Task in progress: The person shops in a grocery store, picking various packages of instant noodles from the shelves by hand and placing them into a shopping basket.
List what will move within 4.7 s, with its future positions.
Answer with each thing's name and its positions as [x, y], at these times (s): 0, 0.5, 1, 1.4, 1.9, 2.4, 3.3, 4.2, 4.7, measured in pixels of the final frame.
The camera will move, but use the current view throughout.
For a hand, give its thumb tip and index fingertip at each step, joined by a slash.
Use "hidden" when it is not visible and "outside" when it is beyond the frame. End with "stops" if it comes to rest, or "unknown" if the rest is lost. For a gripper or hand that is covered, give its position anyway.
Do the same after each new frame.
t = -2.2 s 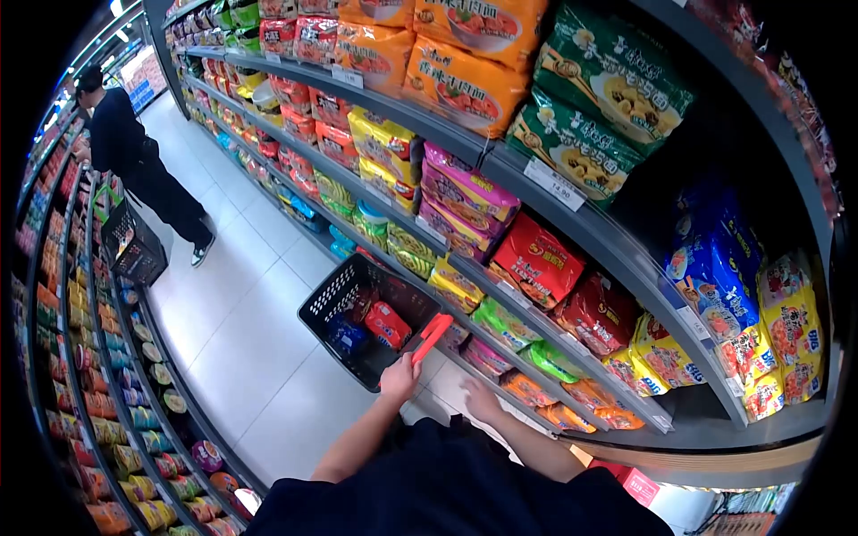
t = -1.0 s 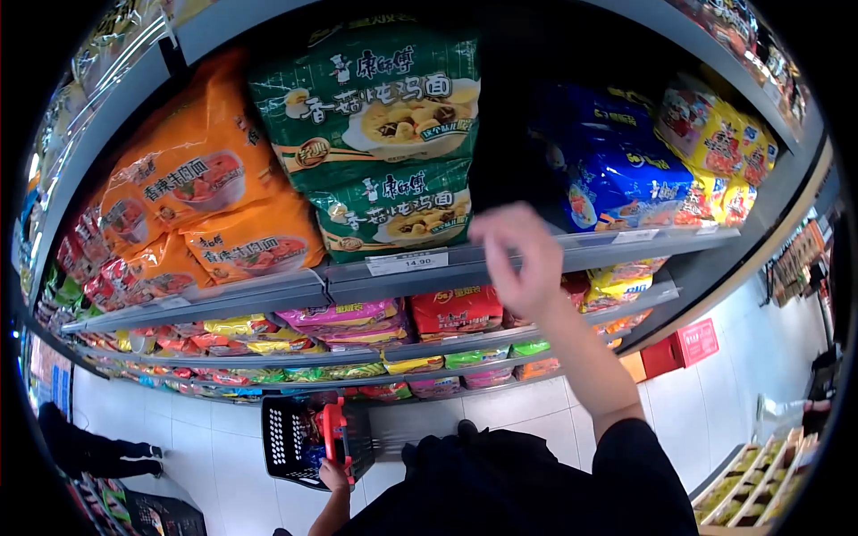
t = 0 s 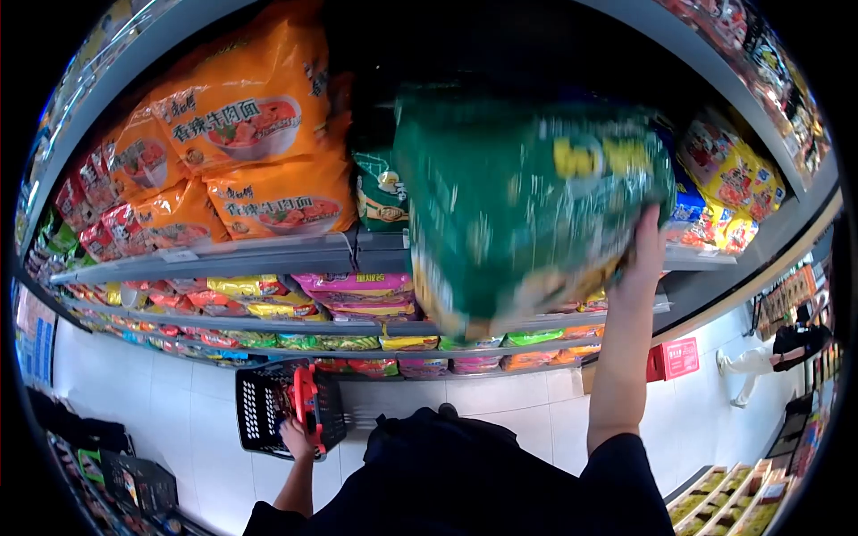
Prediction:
black shopping basket with red handle: [288, 410] [285, 409] [285, 409] [285, 409] [285, 409] [300, 411] [313, 416] stops
dark green noodle multipack: [530, 208] [351, 393] [272, 448] [256, 433] [231, 446] [241, 416] [291, 418] stops
left hand: [297, 418]/[295, 418] [347, 460]/[328, 415] [250, 448]/[277, 430] [247, 427]/[252, 411] [229, 437]/[247, 434] [243, 432]/[231, 436] [248, 436]/[241, 438] stops
right hand: [648, 207]/[628, 184] [375, 380]/[379, 349] [198, 416]/[201, 414] [206, 388]/[203, 389] [207, 406]/[224, 410] [249, 426]/[257, 416] [313, 423]/[310, 430] [308, 412]/[309, 416] [311, 420]/[311, 420]

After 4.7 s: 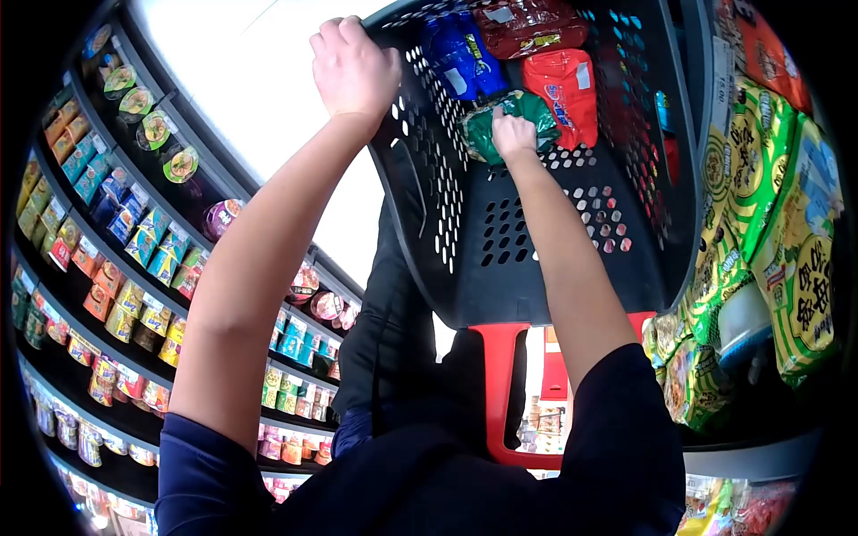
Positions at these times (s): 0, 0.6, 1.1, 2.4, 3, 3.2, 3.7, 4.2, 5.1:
black shopping basket with red handle: [534, 163] [530, 170] [539, 156] [563, 361] hidden hidden hidden hidden hidden
left hand: [384, 45]/[355, 24] [388, 46]/[352, 19] [400, 43]/[367, 15] [439, 395]/[454, 367] [499, 466]/[513, 434] [488, 457]/[499, 435] [473, 428]/[508, 419] unknown
right hand: [504, 125]/[502, 116] [516, 160]/[483, 116] [482, 125]/[472, 107] [571, 482]/[573, 481] outside outside outside outside unknown

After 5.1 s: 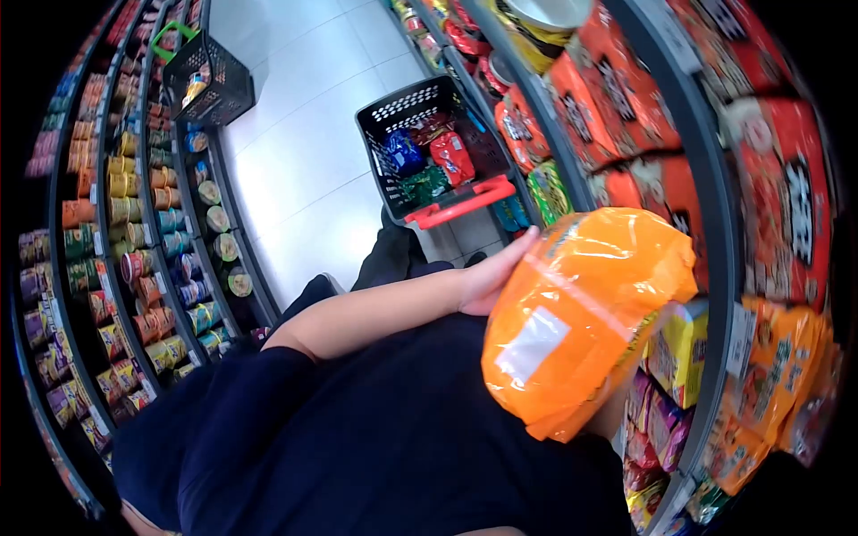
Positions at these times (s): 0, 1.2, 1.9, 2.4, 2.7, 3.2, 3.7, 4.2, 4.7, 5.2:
black shopping basket with red handle: [432, 150] [427, 128] [423, 141] [422, 119] [424, 121] [387, 72] [382, 52] stops
orange noodle multipack: [585, 319] [417, 123] [433, 123] [394, 46] stops
left hand: [534, 223]/[572, 256] [383, 86]/[373, 87] [383, 98]/[375, 99] [368, 148]/[361, 136] [372, 177]/[379, 180] [370, 122]/[376, 98] [359, 77]/[357, 64] [355, 76]/[356, 59] outside outside
right hand: [647, 293]/[621, 261] [426, 120]/[428, 128] [428, 119]/[438, 126] [410, 187]/[430, 184] [424, 194]/[438, 200] [381, 76]/[383, 77] unknown

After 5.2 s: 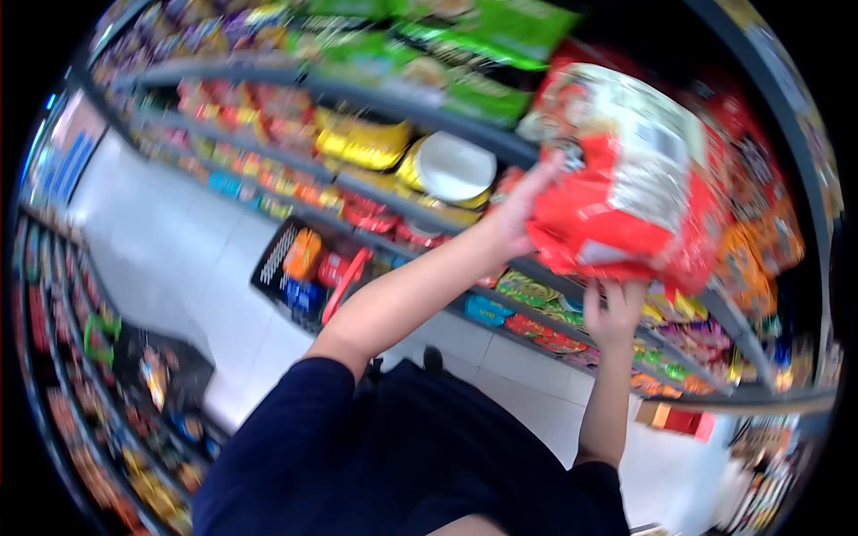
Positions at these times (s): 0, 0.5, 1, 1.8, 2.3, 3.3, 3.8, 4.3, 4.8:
black shopping basket with red handle: [311, 275] [311, 275] [311, 275] [299, 268] [297, 271] [290, 242] [290, 242] [290, 242] [271, 254]
red noodle multipack: [623, 181] [440, 313] [326, 275] [298, 276] [293, 292] stops
bright green noodle multipack: [489, 20] [489, 20] [489, 20] hidden hidden outside outside [357, 191] [286, 239]
left hand: [551, 152]/[591, 168] [361, 305]/[387, 295] [280, 294]/[304, 286] [297, 307]/[303, 307] [304, 316]/[313, 309] [289, 200]/[297, 195] [327, 54]/[383, 67] [332, 167]/[366, 175] [280, 265]/[291, 266]
right hand: [594, 287]/[598, 274] [513, 311]/[495, 301] [328, 285]/[343, 239] [305, 261]/[308, 257] [297, 289]/[306, 281] outside [478, 65]/[519, 35] [375, 223]/[432, 154] [303, 228]/[300, 207]

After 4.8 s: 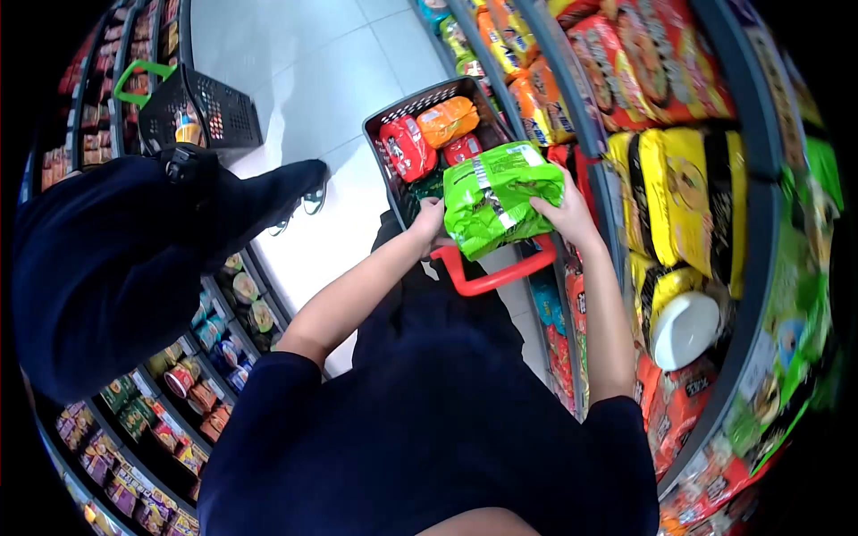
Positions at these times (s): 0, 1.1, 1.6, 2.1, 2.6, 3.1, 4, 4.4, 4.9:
black shopping basket with red handle: [449, 163] [451, 162] [438, 140] [418, 94] [399, 67] [395, 50] [380, 30] stops
bright green noodle multipack: [500, 198] [345, 23] stops
left hand: [454, 196]/[462, 200] [475, 276]/[464, 274] [435, 230]/[425, 235] [388, 157]/[379, 159] [381, 112]/[367, 113] [379, 68]/[365, 70] unknown
right hand: [530, 205]/[545, 165] [454, 181]/[454, 175] [561, 132]/[569, 98] unknown

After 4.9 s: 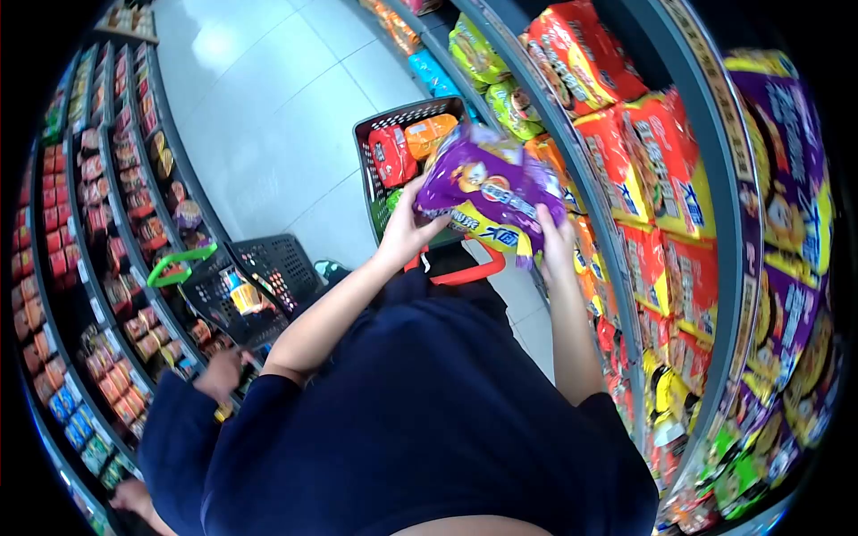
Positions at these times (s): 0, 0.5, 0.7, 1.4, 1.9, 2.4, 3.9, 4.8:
black shopping basket with red handle: [422, 174] [422, 174] [422, 174] [420, 162] [401, 121] [366, 75] [322, 22] [322, 22]
purple and yellow noodle multipack: [488, 194] [435, 151] [425, 153] [383, 47] stops
left hand: [451, 221]/[436, 183] [456, 191]/[470, 198] [461, 193]/[473, 200] [432, 255]/[432, 255] [403, 186]/[407, 196] [370, 105]/[364, 117] outside [304, 6]/[303, 11]
right hand: [541, 207]/[541, 196] [449, 153]/[443, 148] [441, 159]/[434, 160] [454, 199]/[454, 190] [449, 159]/[450, 168] [404, 63]/[412, 71] outside outside

